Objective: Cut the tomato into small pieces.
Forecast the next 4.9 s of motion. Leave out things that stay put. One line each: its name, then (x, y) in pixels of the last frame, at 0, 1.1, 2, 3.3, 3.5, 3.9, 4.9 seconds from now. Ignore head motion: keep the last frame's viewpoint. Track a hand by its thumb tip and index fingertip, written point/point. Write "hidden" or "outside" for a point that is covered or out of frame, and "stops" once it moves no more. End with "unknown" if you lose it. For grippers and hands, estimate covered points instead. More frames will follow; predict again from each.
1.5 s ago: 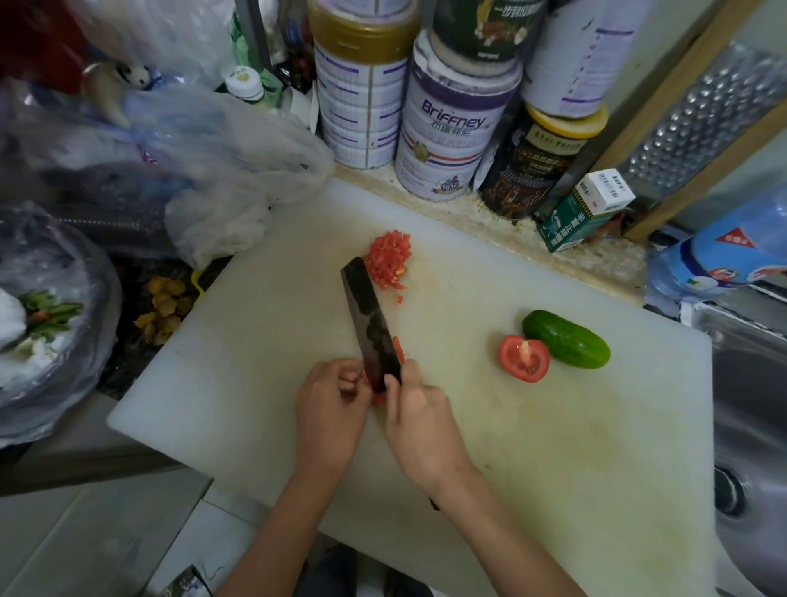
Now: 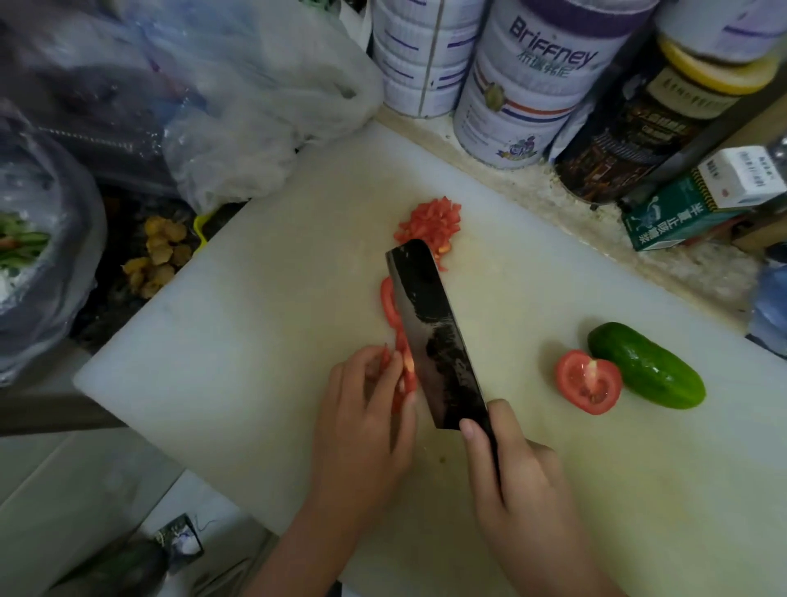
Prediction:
dark cleaver: (437, 335) (429, 365) (442, 350) (438, 367) (437, 369) (437, 373) (439, 406)
left hand: (402, 395)/(393, 358) (400, 388)/(395, 369) (401, 355)/(397, 360) stops
right hand: (460, 425)/(474, 440) (454, 441)/(461, 457) (458, 435)/(471, 447) (455, 443)/(461, 461) (457, 442)/(464, 464) (447, 455)/(461, 467) (466, 476)/(471, 496)

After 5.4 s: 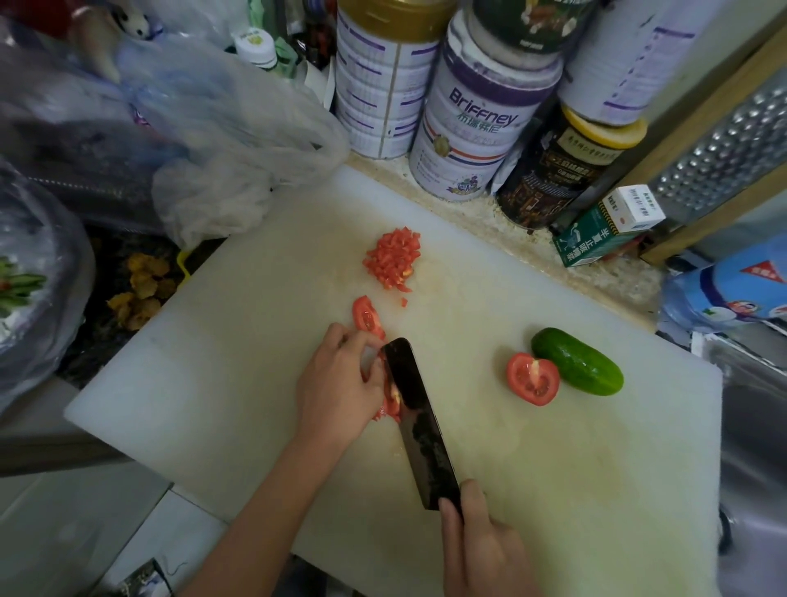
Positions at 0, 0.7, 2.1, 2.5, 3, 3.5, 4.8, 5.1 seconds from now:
dark cleaver: (419, 425) (406, 402) (473, 456) (462, 414) (458, 407) (477, 380) (465, 369) (459, 370)
bunch of tomato strips: (387, 396) (383, 390) (391, 380) stops
small tomato slice: (366, 318) (366, 318) (366, 318) (366, 318) (366, 318) (370, 310) hidden (351, 324)
left hand: (378, 358)/(379, 339) (367, 393)/(363, 367) (394, 406)/(385, 376) (392, 410)/(379, 370) (394, 390)/(385, 357) (376, 329)/(364, 314) (347, 297)/(346, 274) (343, 324)/(344, 322)
right hand: (452, 479)/(457, 495) (423, 487)/(435, 489) (498, 529)/(507, 537) (485, 478)/(499, 495) (488, 481)/(491, 485) (503, 439)/(505, 452) (482, 422)/(483, 426) (487, 420)/(487, 422)

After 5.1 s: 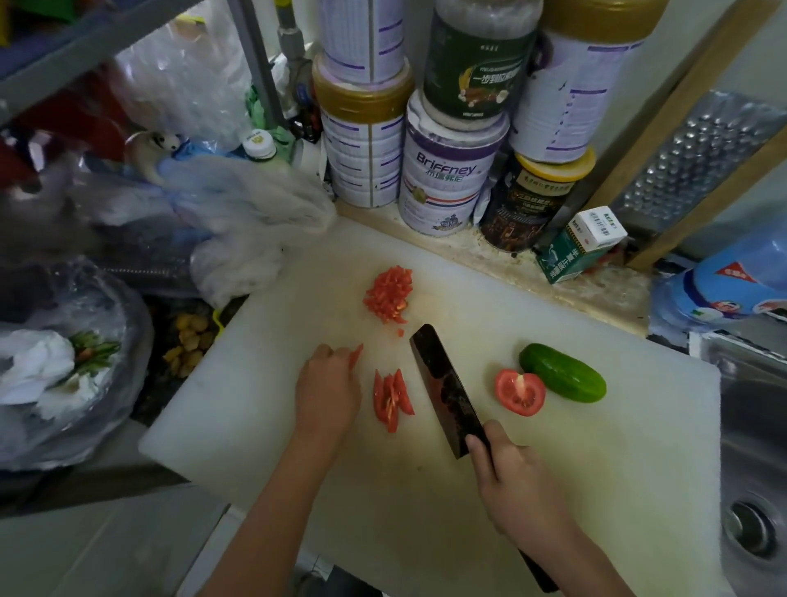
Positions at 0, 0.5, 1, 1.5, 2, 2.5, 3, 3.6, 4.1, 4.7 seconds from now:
dark cleaver: (445, 390) (435, 398) (432, 402) (441, 391) (450, 384) (433, 391) (433, 384) (423, 400) (415, 398) (398, 376)
small tomato slice: (355, 356) (373, 387) (376, 384) hidden hidden hidden hidden hidden hidden hidden
left hand: (348, 357)/(350, 355) (377, 409)/(373, 385) (393, 407)/(376, 378) (415, 389)/(373, 384) (405, 412)/(381, 378) (394, 422)/(387, 379) (407, 401)/(390, 375) (398, 402)/(387, 383) stops
right hand: (470, 433)/(474, 434) (458, 451)/(467, 466) (453, 453)/(458, 464) (465, 442)/(470, 453) (480, 434)/(494, 452) (465, 438)/(465, 441) (466, 431)/(472, 437) (453, 442)/(457, 455) (449, 434)/(460, 456) (451, 474)/(447, 437)

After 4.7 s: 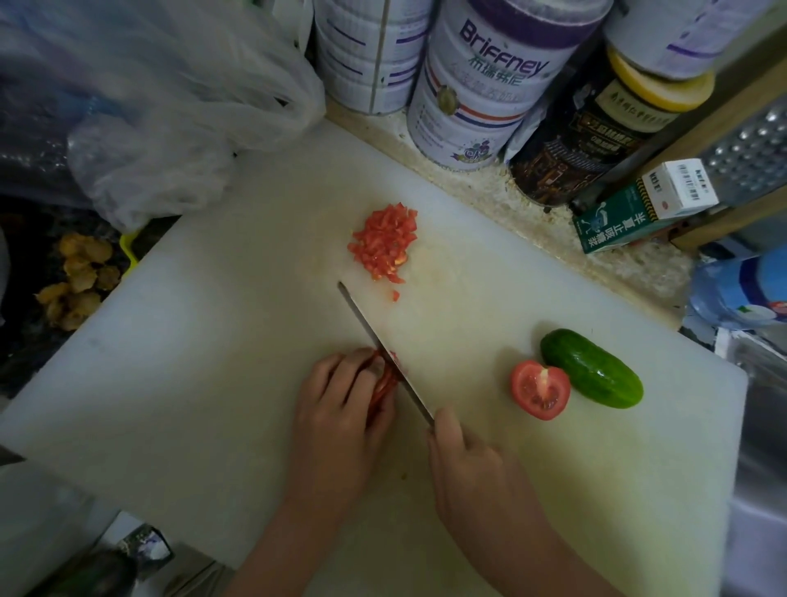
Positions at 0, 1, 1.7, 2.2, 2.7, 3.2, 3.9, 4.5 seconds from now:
dark cleaver: (386, 353) (444, 338) (440, 385) (445, 387) (435, 390) (418, 384) (393, 383) (375, 352)
bunch of tomato strips: (384, 380) (378, 384) (366, 388) (370, 387) (376, 384) stops
left hand: (384, 383)/(377, 366) (400, 391)/(376, 359) (360, 432)/(353, 423) (376, 407)/(341, 378) (383, 397)/(363, 369) (382, 393)/(366, 369) (379, 392)/(366, 374) (380, 391)/(370, 374)
right hand: (441, 482)/(447, 444) (480, 422)/(484, 436) (480, 469)/(491, 479) (486, 467)/(500, 480) (479, 472)/(496, 488) (464, 464)/(472, 467) (449, 453)/(455, 461) (430, 441)/(437, 432)

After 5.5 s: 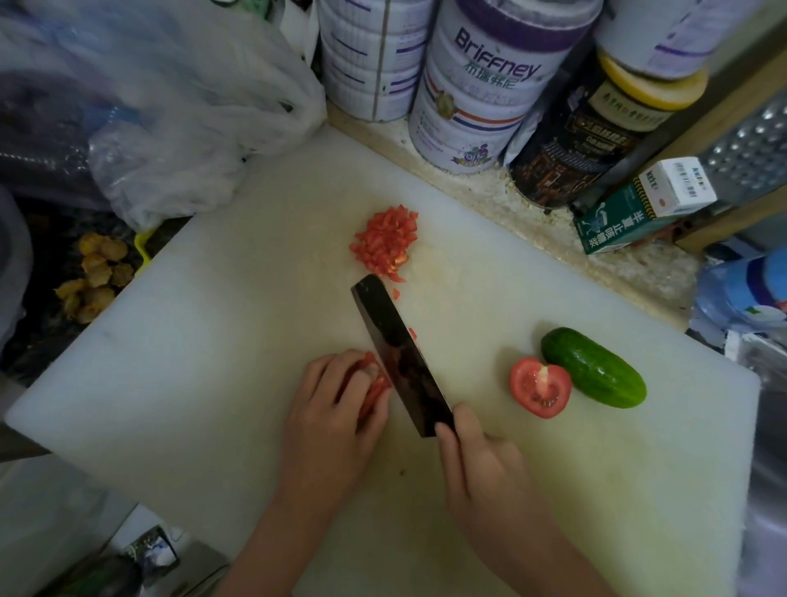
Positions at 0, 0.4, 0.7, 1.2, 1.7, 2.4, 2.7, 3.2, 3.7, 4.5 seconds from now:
dark cleaver: (401, 356) (423, 345) (405, 352) (429, 345) (400, 369) (393, 373) (381, 380) (365, 362) (377, 354) (378, 340)
left hand: (378, 384)/(365, 373) (381, 387)/(369, 371) (380, 388)/(367, 374) (383, 390)/(369, 372) (371, 403)/(362, 378) stops
right hand: (433, 427)/(439, 437) (459, 420)/(470, 441) (439, 431)/(454, 446) (455, 427)/(462, 446) (443, 444)/(451, 448) (436, 440)/(440, 445) (428, 442)/(438, 454) (412, 424)/(425, 439) (409, 428)/(420, 434) (410, 404)/(417, 409)

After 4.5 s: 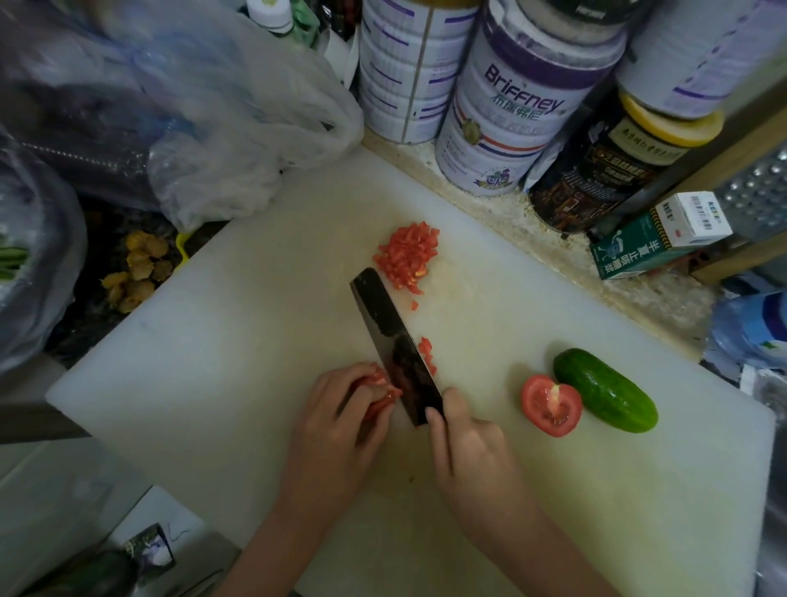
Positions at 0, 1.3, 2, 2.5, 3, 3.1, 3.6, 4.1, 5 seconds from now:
dark cleaver: (396, 347) (397, 379) (400, 386) (395, 390) (372, 364) (355, 346) (379, 351) (394, 372) (421, 366)
right hand: (424, 410)/(429, 417) (432, 446)/(439, 454) (438, 453)/(443, 463) (433, 450)/(440, 464) (415, 426)/(423, 425) (407, 456)/(411, 415) (409, 419)/(417, 417) (418, 444)/(428, 453) (449, 450)/(466, 466)

